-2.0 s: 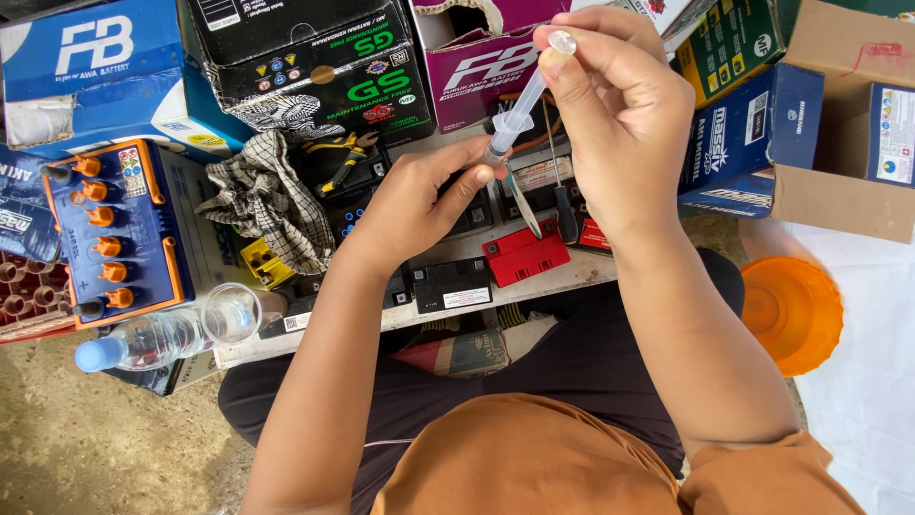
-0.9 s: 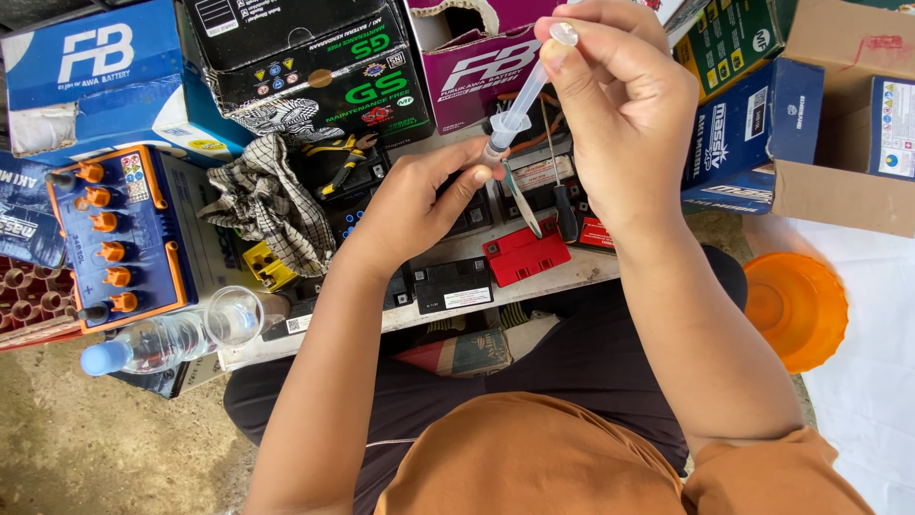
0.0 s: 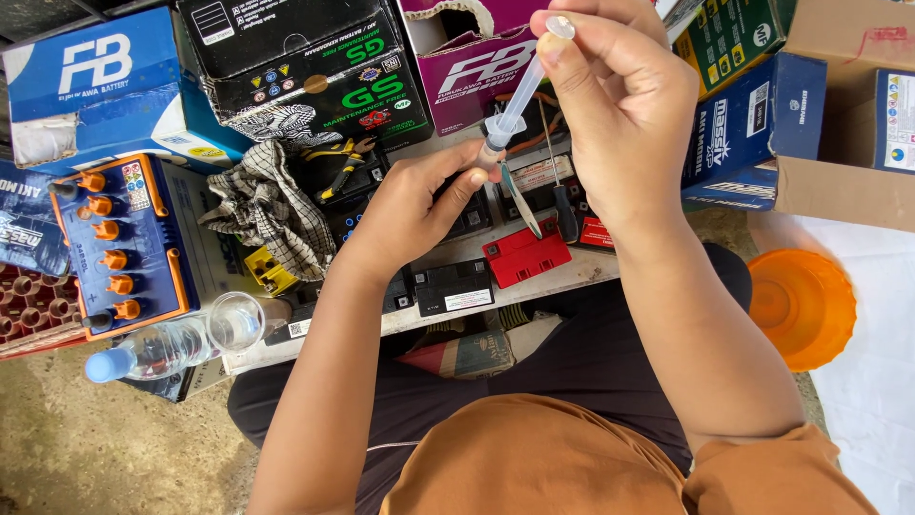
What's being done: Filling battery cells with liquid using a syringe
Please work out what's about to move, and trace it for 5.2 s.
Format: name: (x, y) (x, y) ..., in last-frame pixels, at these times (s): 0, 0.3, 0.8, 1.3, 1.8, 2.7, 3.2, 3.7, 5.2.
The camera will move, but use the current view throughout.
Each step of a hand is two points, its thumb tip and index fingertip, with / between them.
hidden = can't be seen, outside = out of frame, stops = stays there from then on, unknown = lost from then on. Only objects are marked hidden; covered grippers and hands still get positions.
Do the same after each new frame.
clear plastic syringe: (510, 117) (509, 117) (508, 116) (508, 116) (509, 115) (510, 117) (504, 125) (504, 127) (800, 385)
left hand: (482, 178)/(497, 152) (482, 178)/(495, 151) (478, 177)/(493, 151) (479, 179)/(494, 156) (478, 178)/(492, 154) (478, 181)/(493, 156) (476, 181)/(494, 161) (478, 184)/(493, 159) (742, 424)/(761, 422)
right hand: (543, 44)/(542, 19) (543, 42)/(543, 11) (544, 38)/(544, 8) (546, 35)/(547, 6) (551, 32)/(551, 0) (552, 33)/(552, 3) (540, 60)/(541, 17) (504, 166)/(508, 104) (765, 366)/(799, 375)

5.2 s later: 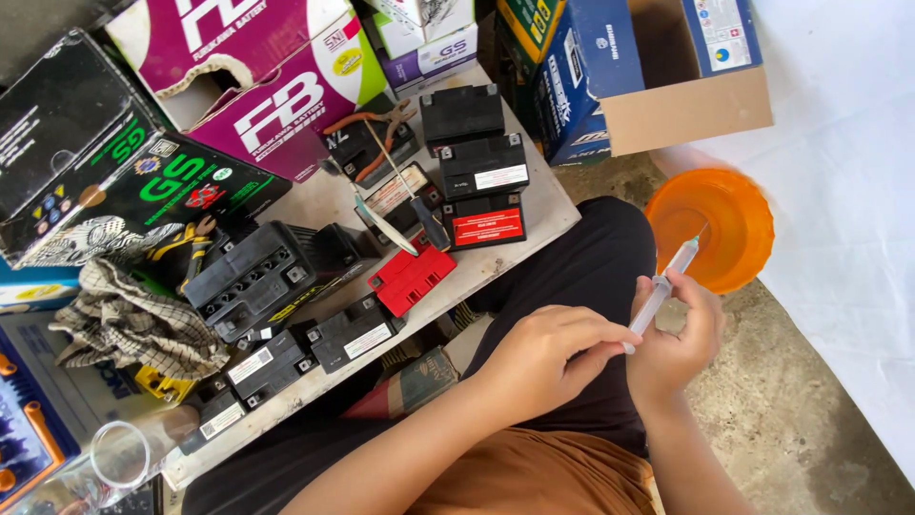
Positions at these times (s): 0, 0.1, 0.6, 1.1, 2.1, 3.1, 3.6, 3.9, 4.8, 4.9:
clear plastic syringe: (663, 285) (661, 279) (661, 269) (662, 267) (665, 261) (667, 259) (672, 260) (669, 262) stops
left hand: (618, 348)/(631, 340) (620, 336)/(631, 328) (612, 308)/(625, 309) (601, 306)/(626, 304) (605, 304)/(640, 285) (626, 290)/(638, 276) (635, 290)/(645, 275) (631, 291)/(642, 275) (640, 293)/(650, 275) (640, 294)/(651, 277)
right hand: (643, 275)/(668, 272) (642, 278)/(667, 270) (599, 321)/(673, 261) (604, 312)/(671, 261) (611, 297)/(670, 256) (607, 290)/(664, 254) (610, 287)/(662, 254) (608, 289)/(662, 255) (612, 292)/(653, 254) (611, 292)/(653, 254)

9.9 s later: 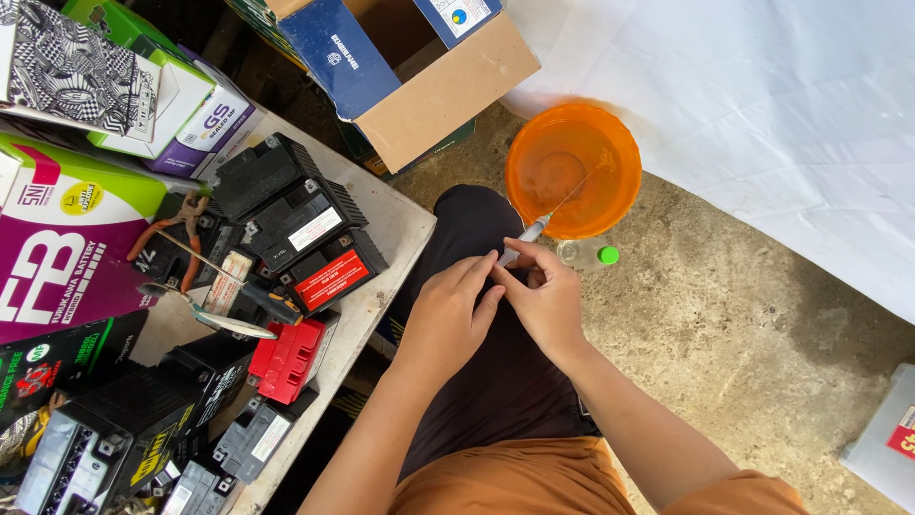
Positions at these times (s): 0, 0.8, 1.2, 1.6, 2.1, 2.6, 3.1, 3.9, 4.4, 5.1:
clear plastic syringe: (526, 239) (526, 239) (526, 237) (525, 236) (508, 227) (388, 285) (50, 438) outside outside outside
left hand: (503, 288)/(496, 250) (504, 288)/(496, 249) (504, 288)/(497, 249) (504, 287)/(498, 248) (487, 316)/(474, 261) (353, 473)/(336, 424) outside (23, 491)/outside (24, 490)/outside (26, 491)/outside
right hand: (493, 268)/(507, 241) (495, 266)/(506, 241) (493, 263)/(503, 240) (494, 258)/(501, 239) (482, 264)/(492, 238) (409, 310)/(399, 283) (40, 416)/(5, 386) outside outside outside

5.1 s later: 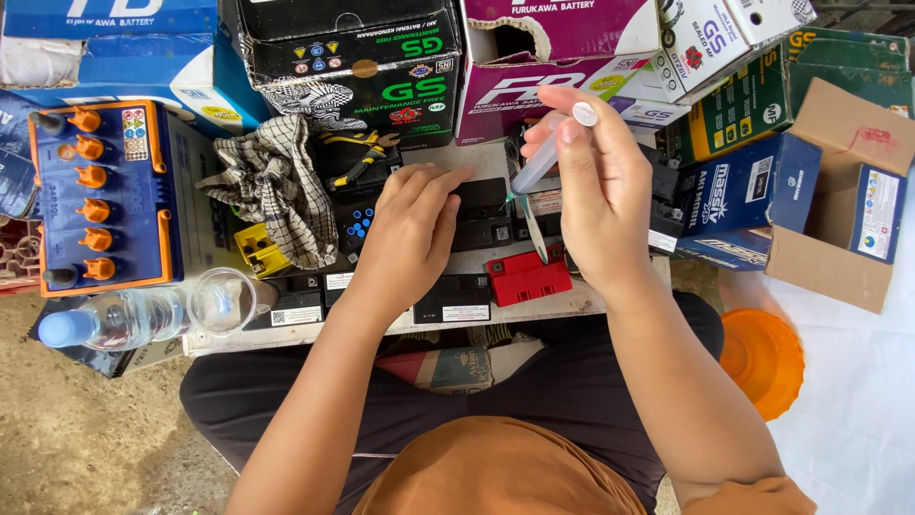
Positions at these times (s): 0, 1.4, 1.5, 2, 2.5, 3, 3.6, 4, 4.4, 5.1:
clear plastic syringe: (545, 154) (508, 152) (510, 150) (541, 145) (558, 148) (556, 148) (551, 136) stops
left hand: (455, 202)/(468, 172) (496, 180)/(513, 112) (498, 179)/(513, 110) (517, 173)/(540, 125) (529, 179)/(552, 108) (529, 177)/(554, 106) (529, 172)/(554, 153) stops
right hand: (564, 126)/(542, 92) (505, 123)/(474, 90) (505, 123)/(480, 85) (563, 113)/(539, 94) (582, 127)/(560, 106) (583, 123)/(558, 101) (573, 102)/(558, 84) (572, 102)/(557, 84) (572, 99)/(556, 85) (577, 96)/(563, 77)

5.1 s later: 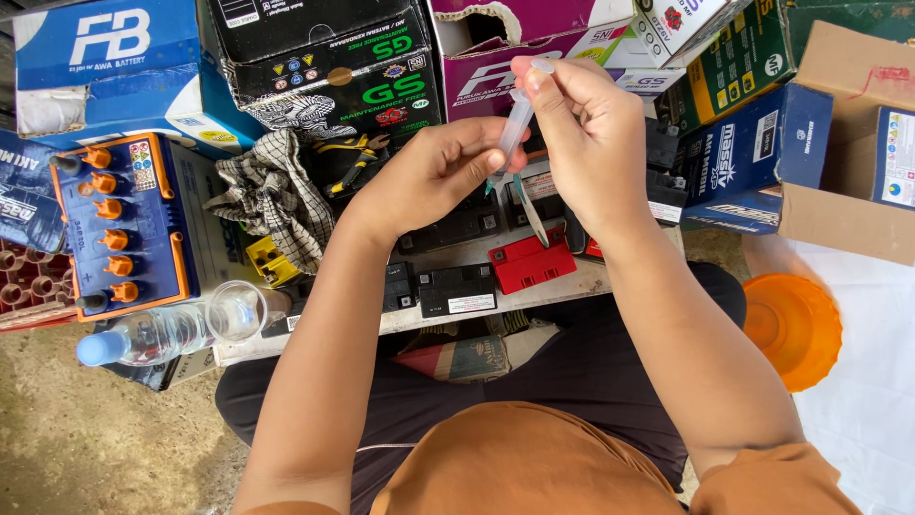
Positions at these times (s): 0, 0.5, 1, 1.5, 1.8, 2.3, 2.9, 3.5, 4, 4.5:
right hand: (531, 81)/(517, 64) (531, 79)/(519, 64) (536, 75)/(524, 59) (535, 73)/(525, 57) (539, 71)/(526, 56) (541, 67)/(528, 55) (544, 66)/(532, 50) (546, 63)/(535, 50) (548, 62)/(537, 43) (551, 58)/(538, 40)

